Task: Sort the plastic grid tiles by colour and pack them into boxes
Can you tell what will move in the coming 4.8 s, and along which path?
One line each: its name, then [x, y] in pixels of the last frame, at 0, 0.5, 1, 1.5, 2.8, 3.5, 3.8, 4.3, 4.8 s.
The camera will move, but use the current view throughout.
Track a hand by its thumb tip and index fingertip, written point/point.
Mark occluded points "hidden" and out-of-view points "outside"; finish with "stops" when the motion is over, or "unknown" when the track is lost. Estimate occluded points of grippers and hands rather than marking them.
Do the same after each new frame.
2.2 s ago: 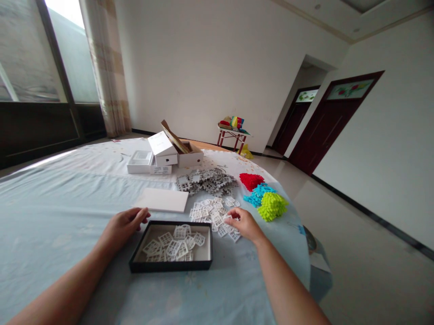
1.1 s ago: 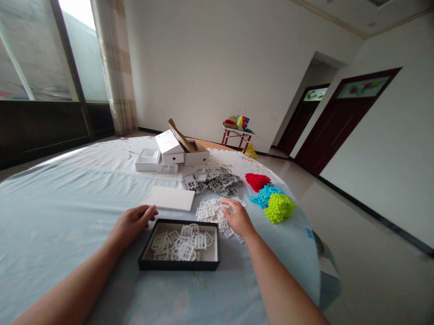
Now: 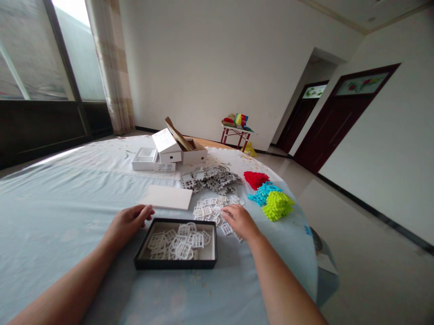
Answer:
bunch of white grid tiles: [224, 217] [231, 203] [196, 242] hidden hidden hidden hidden hidden hidden
bunch of white grid tiles: hidden hidden hidden [234, 218] [227, 222] [224, 222] [225, 220] [227, 217] [234, 203]
right hand: [224, 215]/[220, 212] [229, 202]/[226, 197] [226, 208]/[222, 203] [232, 228]/[234, 208] [225, 225]/[226, 219] [227, 224]/[224, 223] [226, 221]/[225, 223] [228, 218]/[226, 219] [227, 204]/[228, 204]

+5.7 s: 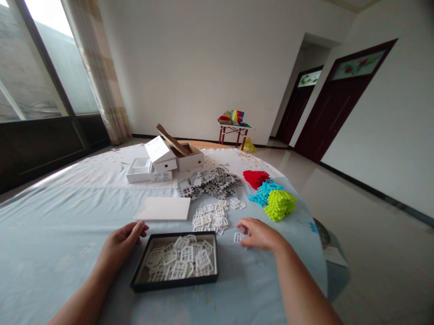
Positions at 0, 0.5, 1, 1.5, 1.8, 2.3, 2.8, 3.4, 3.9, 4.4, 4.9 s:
bunch of white grid tiles: [237, 204] [237, 204] [237, 204] [235, 204] [235, 209] [233, 212] [233, 215] [234, 219] [233, 221] [177, 246] hidden
right hand: [244, 244]/[237, 229] [237, 245]/[231, 230] [224, 226]/[221, 213] [236, 207]/[234, 200] [237, 213]/[232, 207] [231, 216]/[233, 207] [232, 221]/[229, 211] [234, 225]/[229, 217] [233, 224]/[228, 218] [197, 217]/[194, 200] [214, 212]/[212, 206]

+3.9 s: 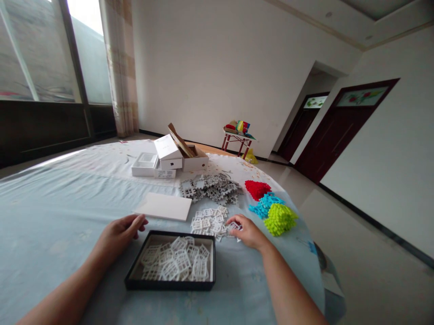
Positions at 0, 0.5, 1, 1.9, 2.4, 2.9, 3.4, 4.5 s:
bunch of white grid tiles: [233, 228] [179, 245] hidden hidden hidden hidden hidden hidden
bunch of white grid tiles: hidden hidden [213, 216] [222, 226] [221, 226] [226, 218] [179, 251] hidden
bunch of white grid tiles: hidden hidden hidden hidden hidden [199, 223] [199, 223] [220, 225]
right hand: [232, 232]/[228, 225] [202, 217]/[201, 200] [214, 217]/[212, 210] [218, 228]/[220, 217] [220, 232]/[217, 222] [223, 221]/[223, 217] [202, 228]/[197, 215] [218, 231]/[217, 226]

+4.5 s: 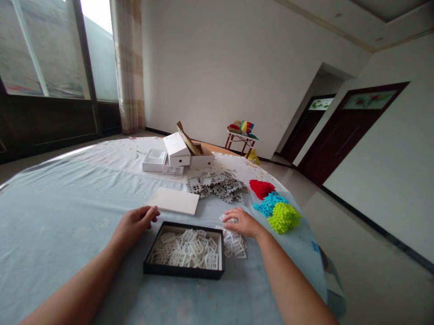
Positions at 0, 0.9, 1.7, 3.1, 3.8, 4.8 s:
bunch of white grid tiles: [227, 220] [226, 220] [237, 208] hidden hidden hidden
bunch of white grid tiles: hidden hidden hidden [231, 227] [232, 226] [241, 217]
right hand: [225, 226]/[224, 221] [224, 226]/[223, 216] [231, 210]/[231, 205] [229, 231]/[226, 222] [232, 234]/[229, 219] [244, 220]/[240, 212]

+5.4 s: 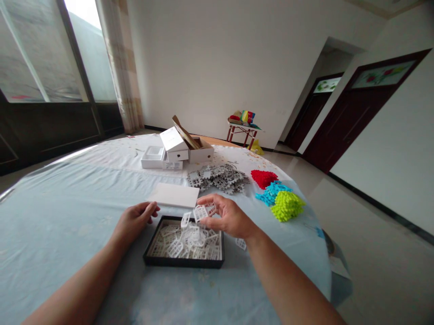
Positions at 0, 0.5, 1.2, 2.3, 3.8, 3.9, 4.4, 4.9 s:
shallow black box: [186, 242] [186, 242] [185, 242] [184, 233] [183, 229] stops
bunch of white grid tiles: [204, 213] [196, 238] hidden hidden hidden hidden hidden hidden
bunch of white grid tiles: hidden hidden hidden [241, 226] [235, 210] [235, 206] [199, 219] [194, 225]
left hand: [159, 204]/[159, 212] [163, 207]/[162, 214] [168, 215]/[164, 225] [165, 213]/[163, 218] [164, 210]/[166, 211] [164, 210]/[166, 212] [164, 208]/[165, 216] [163, 207]/[164, 211]
right hand: [203, 222]/[199, 204] [241, 209]/[239, 204] [191, 219]/[188, 216] [242, 241]/[243, 215] [239, 210]/[231, 205] [238, 206]/[231, 201] [207, 207]/[203, 191] [244, 234]/[243, 223]

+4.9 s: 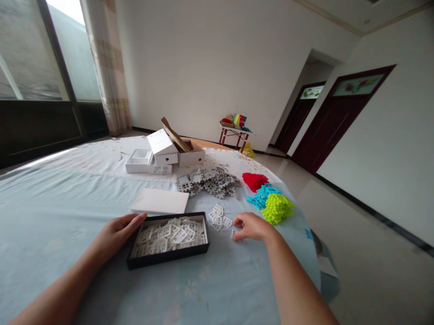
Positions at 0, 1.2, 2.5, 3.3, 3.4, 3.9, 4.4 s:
bunch of white grid tiles: [236, 234] [216, 217] [199, 208] [184, 230] hidden hidden hidden
left hand: [147, 216]/[149, 220] [146, 218]/[148, 229] [147, 216]/[151, 223] stops
right hand: [236, 241]/[235, 229] [214, 220]/[214, 206] [199, 208]/[198, 196] [227, 228]/[227, 222] [224, 221]/[226, 216] [216, 231]/[218, 222] [215, 229]/[215, 226]

